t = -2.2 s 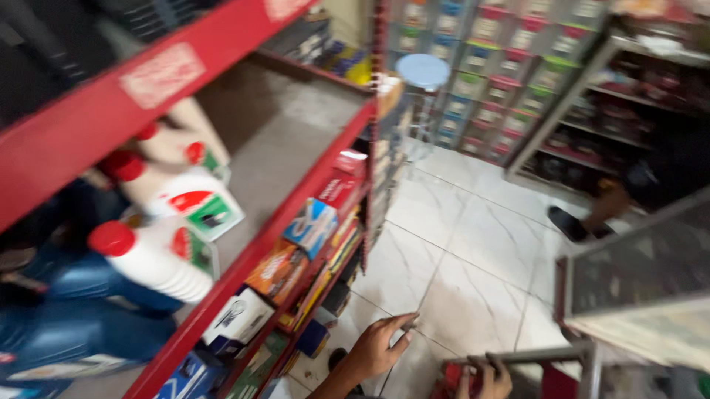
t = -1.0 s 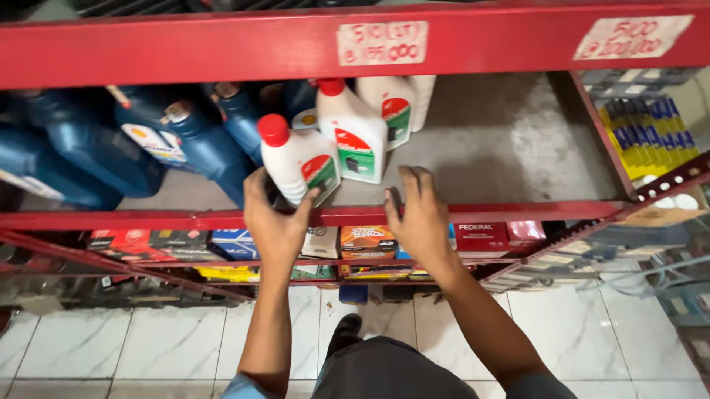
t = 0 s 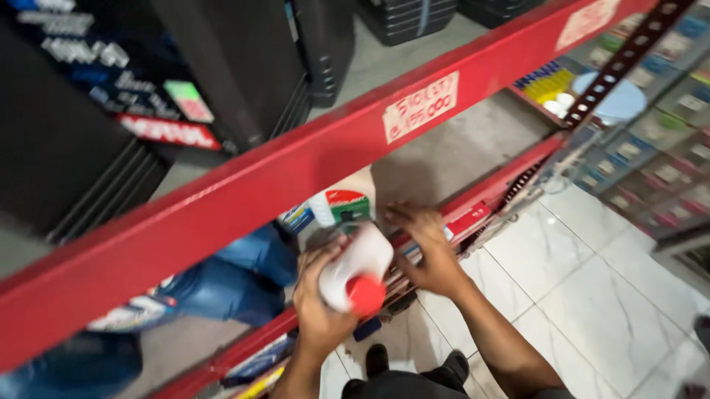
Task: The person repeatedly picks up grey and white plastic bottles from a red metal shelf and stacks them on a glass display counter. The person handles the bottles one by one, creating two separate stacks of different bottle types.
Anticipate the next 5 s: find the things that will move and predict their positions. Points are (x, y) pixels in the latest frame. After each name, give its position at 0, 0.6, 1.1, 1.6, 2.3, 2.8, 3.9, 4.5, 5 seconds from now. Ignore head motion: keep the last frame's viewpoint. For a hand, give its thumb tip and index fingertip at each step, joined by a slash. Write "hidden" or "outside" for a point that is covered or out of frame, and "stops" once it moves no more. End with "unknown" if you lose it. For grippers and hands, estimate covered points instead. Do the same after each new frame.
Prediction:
white coolant bottle with red cap: (355, 266) (476, 351) outside outside outside outside outside stops
left hand: (372, 278)/(336, 246) (505, 362)/(501, 324) outside outside outside outside outside outside (410, 300)/(385, 263)
right hand: (392, 256)/(393, 218) (476, 366)/(490, 343) outside outside outside outside outside outside (434, 246)/(455, 199)

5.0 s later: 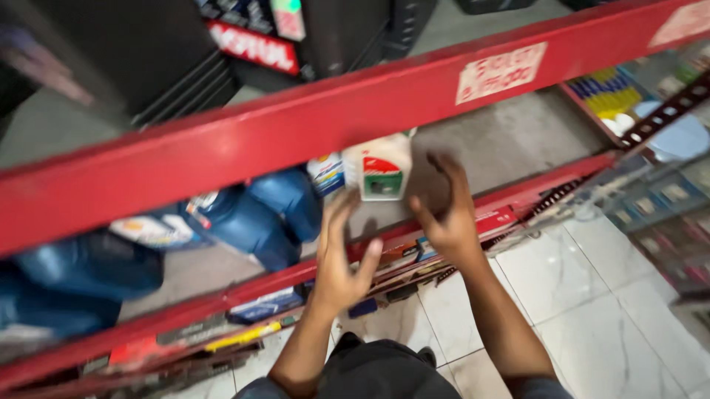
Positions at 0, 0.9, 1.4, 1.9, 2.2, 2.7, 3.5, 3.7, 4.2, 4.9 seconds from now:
white coolant bottle with red cap: (378, 166) (386, 181) (476, 305) (429, 393) outside outside outside outside outside outside
left hand: (379, 243)/(359, 206) (378, 216)/(347, 158) (443, 272)/(444, 237) (441, 385)/(440, 372) outside outside outside outside outside outside
right hand: (413, 202)/(439, 159) (403, 193)/(416, 170) (488, 310)/(505, 296) (440, 397)/(443, 392) outside outside outside outside outside outside

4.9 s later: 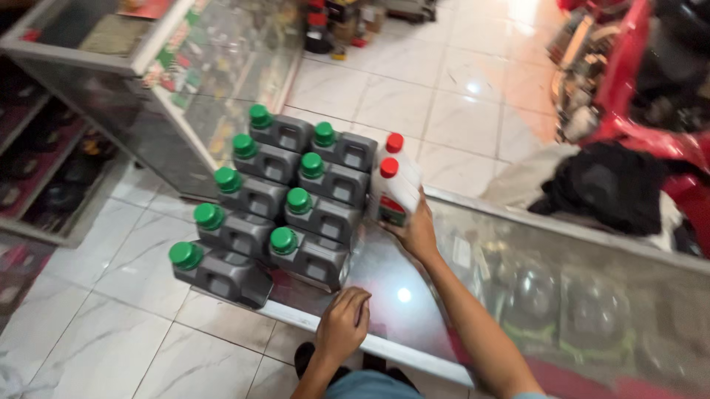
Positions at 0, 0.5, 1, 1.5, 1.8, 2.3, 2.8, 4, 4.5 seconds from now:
white coolant bottle with red cap: (396, 193) (392, 173) stops
left hand: (367, 304)/(368, 296) (304, 370)/(306, 361) outside outside outside unknown
right hand: (381, 225)/(418, 181) (370, 211)/(401, 175) (262, 372)/(270, 332) outside outside unknown

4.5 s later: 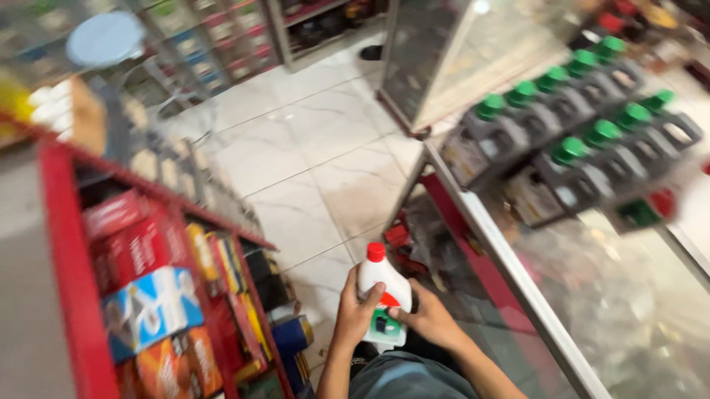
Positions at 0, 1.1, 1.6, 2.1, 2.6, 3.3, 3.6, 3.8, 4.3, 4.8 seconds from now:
white coolant bottle with red cap: (384, 297) (649, 218) (652, 208) (608, 138) stops
left hand: (383, 282)/(375, 260) (609, 281)/(622, 237) (612, 278)/(615, 234) (472, 277)/(472, 273) (292, 302)/(291, 295) outside outside outside outside outside
right hand: (389, 311)/(394, 288) (623, 242)/(672, 237) (616, 231)/(660, 234) (544, 242)/(577, 232) (329, 230)/(331, 208) outside outside outside outside outside

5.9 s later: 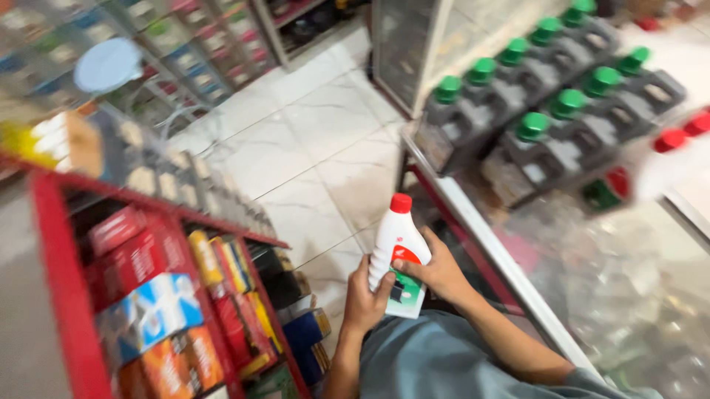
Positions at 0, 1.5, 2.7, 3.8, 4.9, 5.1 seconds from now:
white coolant bottle with red cap: (401, 258) (592, 244) (558, 158) stops
left hand: (394, 272)/(386, 264) (553, 255)/(568, 222) (531, 261)/(538, 240) (242, 312)/(237, 300) outside outside
right hand: (397, 266)/(406, 239) (575, 251)/(622, 253) (572, 254)/(626, 259) (265, 252)/(251, 241) outside outside

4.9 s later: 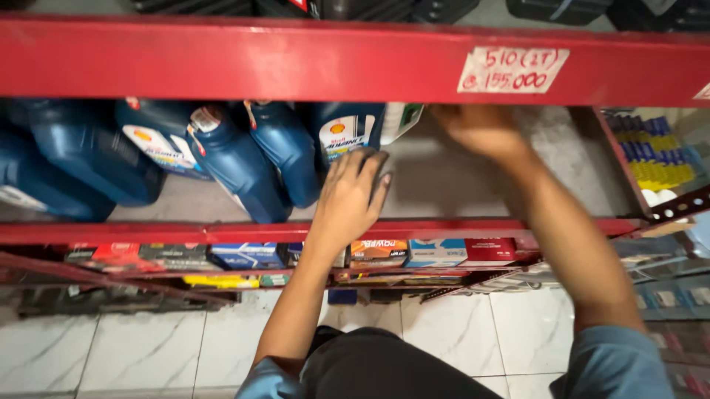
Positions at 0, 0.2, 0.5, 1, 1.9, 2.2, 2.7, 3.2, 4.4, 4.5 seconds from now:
white coolant bottle with red cap: (401, 120) (411, 104) (414, 94) (453, 95) (500, 365) outside outside outside outside outside
left hand: (386, 181)/(383, 157) (387, 160)/(380, 138) (373, 147)/(363, 127) (378, 141)/(365, 127) (492, 377)/(498, 349) outside outside outside outside outside
right hand: (428, 103)/(430, 77) (423, 83)/(423, 55) (413, 111)/(415, 55) (485, 51)/(495, 23) (515, 371)/(541, 345) outside outside outside outside outside

